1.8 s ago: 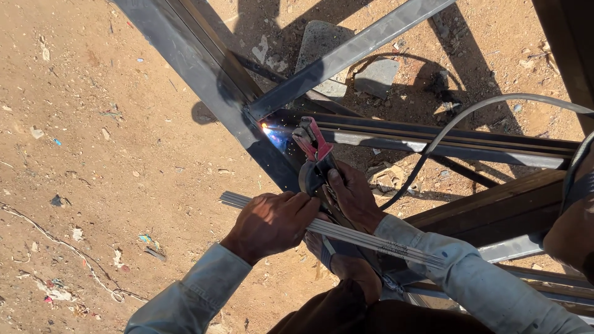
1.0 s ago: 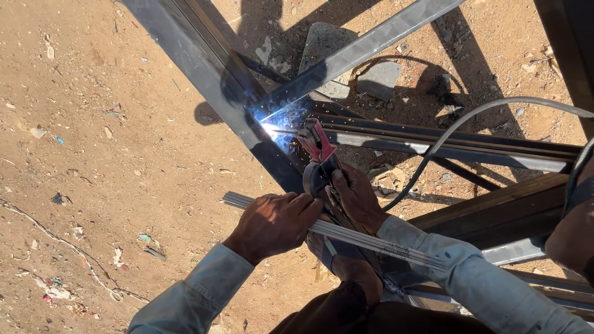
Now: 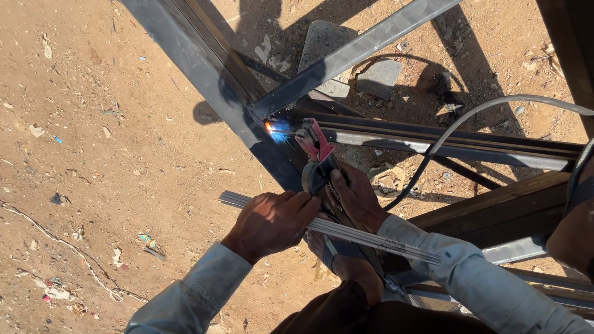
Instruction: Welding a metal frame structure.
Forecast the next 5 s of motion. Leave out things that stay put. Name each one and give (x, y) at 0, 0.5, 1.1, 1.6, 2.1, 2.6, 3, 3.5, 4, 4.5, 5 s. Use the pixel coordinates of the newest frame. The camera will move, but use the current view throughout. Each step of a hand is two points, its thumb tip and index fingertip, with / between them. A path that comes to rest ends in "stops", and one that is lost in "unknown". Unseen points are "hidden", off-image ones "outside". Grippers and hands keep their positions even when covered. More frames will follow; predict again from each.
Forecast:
red and black electrode holder: (323, 167) (324, 168) (325, 170) (326, 168) (326, 168) (336, 159) (321, 148) (321, 148) (321, 153) stops
bundle of welding rods: (329, 228) (328, 227) (328, 228) (327, 226) (325, 226) (340, 243) (328, 222) stops
left hand: (310, 218)/(314, 203) (311, 217)/(313, 202) (310, 219)/(311, 205) (309, 217)/(310, 204) (306, 218)/(310, 202) (312, 236)/(314, 206) (308, 228)/(300, 194) (312, 226)/(303, 195) stops
right hand: (333, 171)/(322, 178) (333, 171)/(327, 182) (331, 171)/(322, 179) (333, 171)/(323, 176) (333, 171)/(324, 178) (349, 172)/(336, 184) (329, 158)/(324, 171) (330, 157)/(326, 174) (331, 161)/(324, 173) (332, 161)/(328, 175) (334, 161)/(329, 172)

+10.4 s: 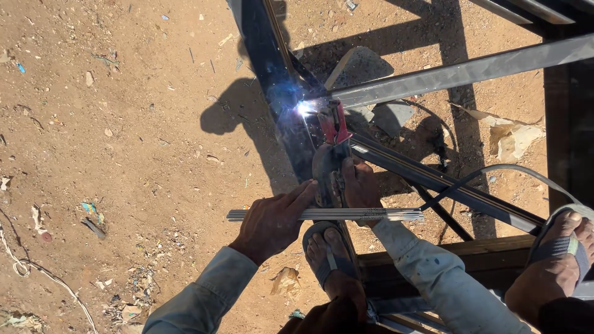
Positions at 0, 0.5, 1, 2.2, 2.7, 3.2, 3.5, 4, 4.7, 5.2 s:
red and black electrode holder: (338, 148) (337, 148) (336, 148) (336, 147) (338, 147) (338, 148) (340, 149) (338, 150) (344, 148) (524, 113)
bundle of welding rods: (325, 214) (324, 214) (323, 215) (322, 217) (321, 218) (322, 218) (320, 218) (319, 220) (323, 226) (311, 213)
right hand: (345, 158)/(334, 172) (344, 158)/(334, 169) (345, 159)/(333, 173) (347, 158)/(333, 173) (348, 158)/(338, 178) (348, 158)/(335, 176) (351, 160)/(339, 179) (347, 161)/(339, 179) (362, 156)/(349, 177) (565, 88)/(523, 105)

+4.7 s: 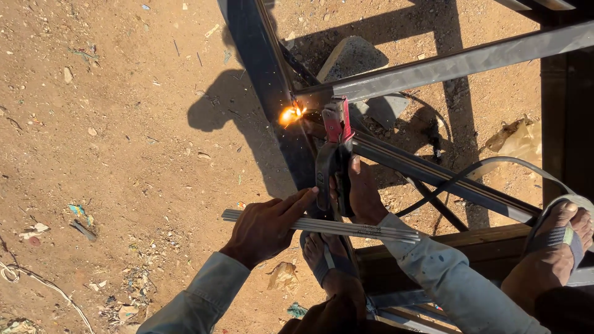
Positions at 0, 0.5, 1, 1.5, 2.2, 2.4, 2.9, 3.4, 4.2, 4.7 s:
red and black electrode holder: (340, 148) (513, 117) (541, 100) (515, 140) (516, 128) (523, 124) (538, 121) (523, 121) (523, 117) (526, 114)
bundle of welding rods: (320, 225) (308, 213) (250, 248) (276, 257) (454, 113) (446, 132) (445, 132) (444, 132) (437, 131) (438, 131)
left hand: (297, 215)/(313, 189) (292, 213)/(305, 189) (255, 286)/(246, 276) (291, 311)/(274, 294) (490, 149)/(486, 140) (479, 161)/(477, 153) (468, 158)/(461, 146) (466, 157)/(460, 145) (455, 156)/(453, 147) (459, 154)/(453, 143)
right hand: (358, 156)/(344, 177) (552, 94)/(511, 109) (559, 97)/(542, 123) (530, 150)/(511, 148) (520, 154)/(511, 146) (522, 169)/(535, 131) (521, 172)/(551, 129) (507, 174)/(518, 134) (506, 175)/(516, 131) (508, 176)/(520, 129)

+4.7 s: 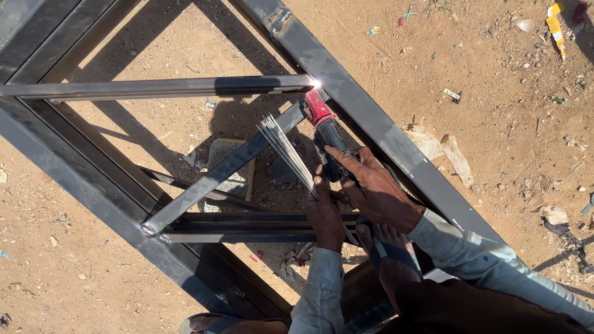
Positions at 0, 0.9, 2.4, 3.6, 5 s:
right hand: (349, 185)/(329, 146) (344, 185)/(329, 145) (342, 183)/(330, 142) (337, 185)/(331, 143) (330, 192)/(326, 141)

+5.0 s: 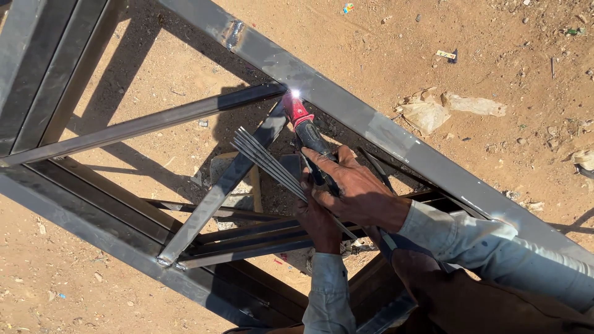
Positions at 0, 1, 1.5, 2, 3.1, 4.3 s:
red and black electrode holder: (309, 135) (383, 126) (443, 70) (465, 67) (461, 71) (415, 101)
bundle of welding rods: (280, 174) (326, 156) (335, 153) (338, 162) (309, 139) (262, 155)
single welding rod: hidden hidden hidden (350, 135) (362, 95) (300, 146)
left hand: (303, 183)/(309, 169) (355, 187)/(363, 165) (353, 176)/(357, 164) (355, 176)/(359, 164) (327, 158)/(334, 161) (261, 203)/(247, 188)
right hand: (318, 197)/(306, 145) (377, 192)/(382, 136) (423, 131)/(431, 98) (449, 123)/(451, 99) (481, 116)/(441, 81) (446, 150)/(408, 107)

